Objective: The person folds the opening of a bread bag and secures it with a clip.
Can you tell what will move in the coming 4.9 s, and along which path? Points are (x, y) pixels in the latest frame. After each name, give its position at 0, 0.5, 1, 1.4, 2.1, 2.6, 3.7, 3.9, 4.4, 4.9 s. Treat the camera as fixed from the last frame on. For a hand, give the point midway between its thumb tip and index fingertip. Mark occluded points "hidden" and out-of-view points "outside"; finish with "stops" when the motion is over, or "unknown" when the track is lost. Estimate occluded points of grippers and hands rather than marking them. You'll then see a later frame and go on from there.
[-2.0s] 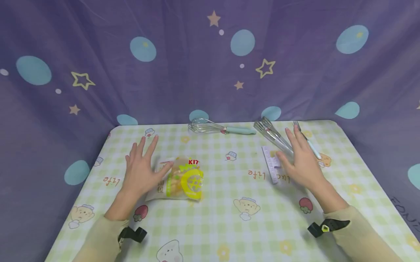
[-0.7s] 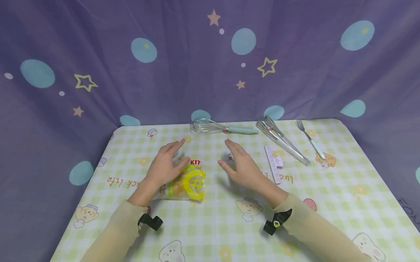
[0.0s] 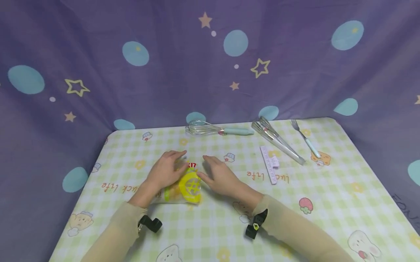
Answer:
left hand: (183, 157) (183, 159) (183, 161) (180, 163) (177, 166) (177, 167) (177, 167) (176, 167) (176, 165) (172, 164)
right hand: (195, 164) (190, 168) (190, 169) (190, 169) (189, 174) stops

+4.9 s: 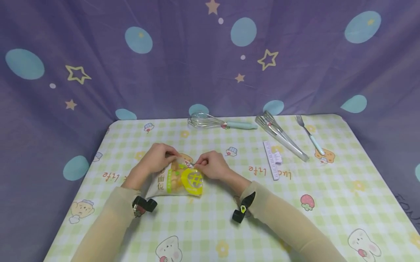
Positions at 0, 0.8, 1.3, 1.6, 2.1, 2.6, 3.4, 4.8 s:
lilac bag clip: (272, 159) (272, 159) (272, 159) (272, 159) (272, 159) (273, 161) (267, 156) (212, 152)
right hand: (190, 167) (193, 167) (224, 149) (247, 143) (270, 147) (273, 153) (259, 148) (208, 149)

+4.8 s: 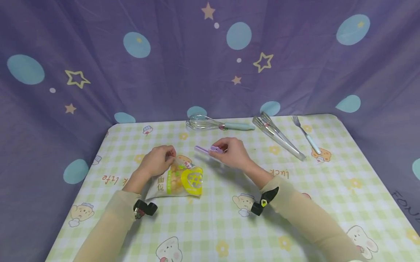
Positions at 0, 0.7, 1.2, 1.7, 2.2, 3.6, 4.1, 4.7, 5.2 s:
lilac bag clip: (211, 152) (209, 169) (207, 172) (206, 173) (205, 172) (207, 177) (206, 177) (204, 174) (201, 172)
left hand: (169, 158) (170, 158) (168, 158) (168, 158) (168, 157) (171, 177) stops
right hand: (206, 150) (201, 160) (200, 163) (200, 165) (199, 165) (203, 171) (202, 170) (200, 168) (198, 167)

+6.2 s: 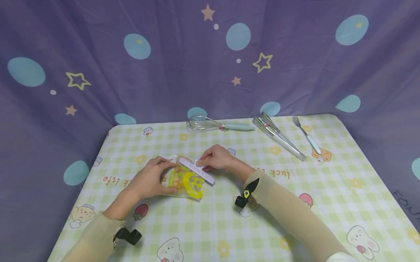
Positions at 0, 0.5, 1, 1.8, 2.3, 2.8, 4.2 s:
lilac bag clip: (198, 170) (195, 169) (193, 167) (190, 166) stops
right hand: (193, 164) (190, 162) (188, 161) (186, 160) stops

